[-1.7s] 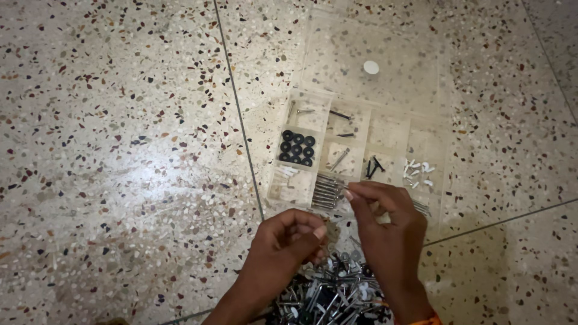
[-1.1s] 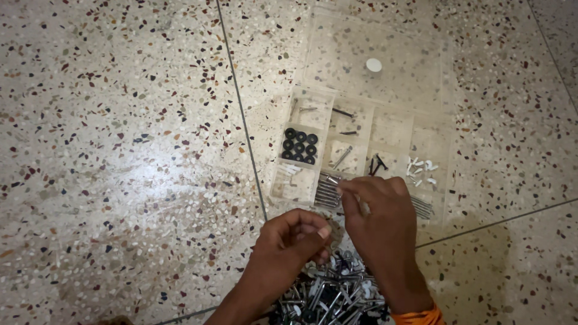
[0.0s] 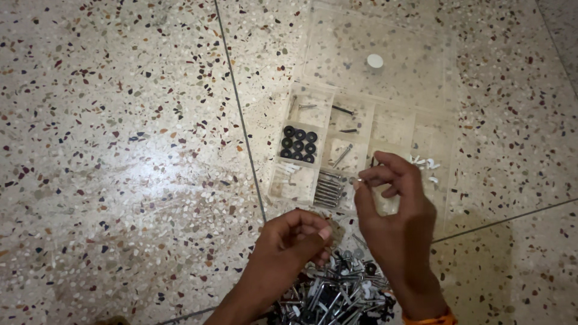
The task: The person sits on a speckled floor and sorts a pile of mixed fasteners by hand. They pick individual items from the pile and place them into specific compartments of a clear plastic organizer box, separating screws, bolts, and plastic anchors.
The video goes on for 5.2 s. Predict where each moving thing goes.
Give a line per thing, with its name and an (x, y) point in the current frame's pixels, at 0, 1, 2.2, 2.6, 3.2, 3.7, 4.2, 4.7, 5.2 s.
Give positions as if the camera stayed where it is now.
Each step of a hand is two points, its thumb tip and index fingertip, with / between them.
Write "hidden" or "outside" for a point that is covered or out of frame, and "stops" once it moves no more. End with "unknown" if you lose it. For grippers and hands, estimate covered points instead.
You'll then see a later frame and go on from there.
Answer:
silver screw: (356, 180) (346, 178) (347, 179) (347, 181) (340, 187) (341, 191) (342, 194) stops
right hand: (360, 182)/(382, 156) (353, 185)/(360, 172) (357, 186)/(357, 176) (357, 185)/(360, 179) (344, 185)/(345, 181) (342, 198)/(328, 177) (342, 200)/(325, 173) (358, 195)/(345, 171) (356, 187)/(352, 174)

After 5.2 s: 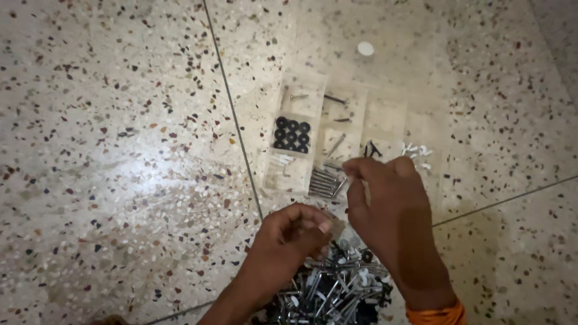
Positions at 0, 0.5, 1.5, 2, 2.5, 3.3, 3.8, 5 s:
silver screw: hidden hidden hidden (343, 266) (342, 251) (358, 208) hidden (341, 187)
left hand: (327, 228)/(328, 227) (329, 228)/(331, 225) (316, 229)/(315, 222) (331, 264)/(326, 259) (338, 245)/(338, 241) (332, 234)/(334, 236) stops
right hand: (355, 179)/(350, 166) (351, 198)/(347, 170) (356, 283)/(357, 267) (344, 279)/(346, 263) (344, 264)/(344, 247) (363, 205)/(367, 191) (344, 185)/(351, 182) (344, 188)/(345, 182)

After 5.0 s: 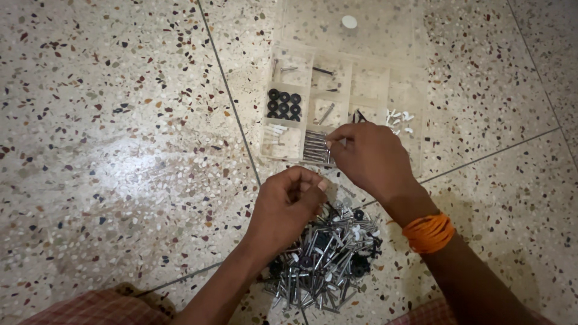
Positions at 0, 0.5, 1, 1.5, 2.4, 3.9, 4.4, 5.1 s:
silver screw: (327, 148) (328, 145) (327, 149) (341, 152) stops
silver screw: hidden hidden hidden hidden (328, 222) (355, 154) (357, 143) (350, 135)
right hand: (331, 146)/(331, 142) (327, 148)/(339, 145) (336, 145)/(337, 140) (343, 152)/(340, 142) (337, 235)/(332, 215) (368, 151)/(364, 141) (367, 137)/(369, 130) (361, 137)/(359, 125)

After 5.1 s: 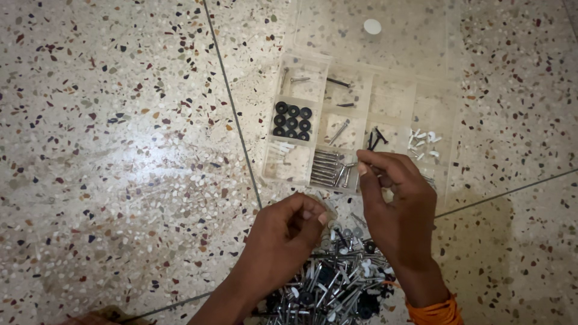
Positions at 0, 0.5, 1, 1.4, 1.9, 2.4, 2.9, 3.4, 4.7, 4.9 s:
silver screw: (350, 164) (348, 164) (343, 167) (340, 168) (340, 170) (343, 171) (344, 170) (341, 172) (337, 178) (337, 178)
right hand: (361, 168)/(361, 154) (357, 172)/(356, 158) (348, 177)/(350, 163) (350, 178)/(345, 168) (360, 187)/(347, 160) (363, 191)/(348, 155) (362, 187)/(352, 157) (369, 185)/(351, 153) (368, 188)/(351, 155) (363, 187)/(349, 158)

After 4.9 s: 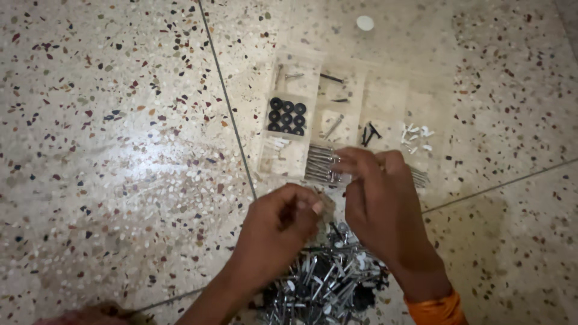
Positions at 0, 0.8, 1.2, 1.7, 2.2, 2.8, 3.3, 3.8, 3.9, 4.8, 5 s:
short black screw: hidden hidden hidden hidden (315, 217) (325, 205) (341, 195) (383, 139) (385, 125) (360, 127) (356, 131)
left hand: (319, 211)/(322, 210) (298, 212)/(296, 202) (300, 223)/(301, 208) (304, 208)/(302, 203) (310, 210)/(307, 204) (314, 208)/(317, 202) (314, 204)/(314, 205) stops
right hand: (358, 181)/(344, 152) (348, 243)/(340, 222) (341, 223)/(337, 209) (331, 235)/(323, 210) (322, 228)/(317, 209) (325, 216)/(335, 198) (353, 202)/(359, 194) (391, 137)/(399, 126) (386, 128)/(388, 119) (369, 124)/(361, 119) (360, 124)/(363, 115)

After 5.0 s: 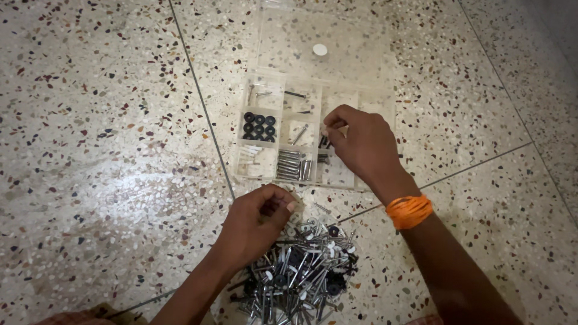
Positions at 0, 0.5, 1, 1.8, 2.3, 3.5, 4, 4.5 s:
long black screw: hidden hidden (285, 244) (292, 241) (289, 228) (286, 235) (290, 213) (306, 191)
left hand: (293, 207)/(292, 205) (292, 207)/(292, 205) (290, 209)/(291, 207) (292, 211)/(292, 209) (275, 224)/(285, 208) (274, 238)/(282, 222) (285, 218)/(287, 215) (284, 204)/(285, 206)
right hand: (327, 132)/(330, 124) (343, 193)/(344, 187) (303, 259)/(306, 236) (302, 247)/(302, 233) (298, 230)/(292, 224) (294, 242)/(291, 220) (296, 216)/(289, 207) (320, 188)/(317, 177)

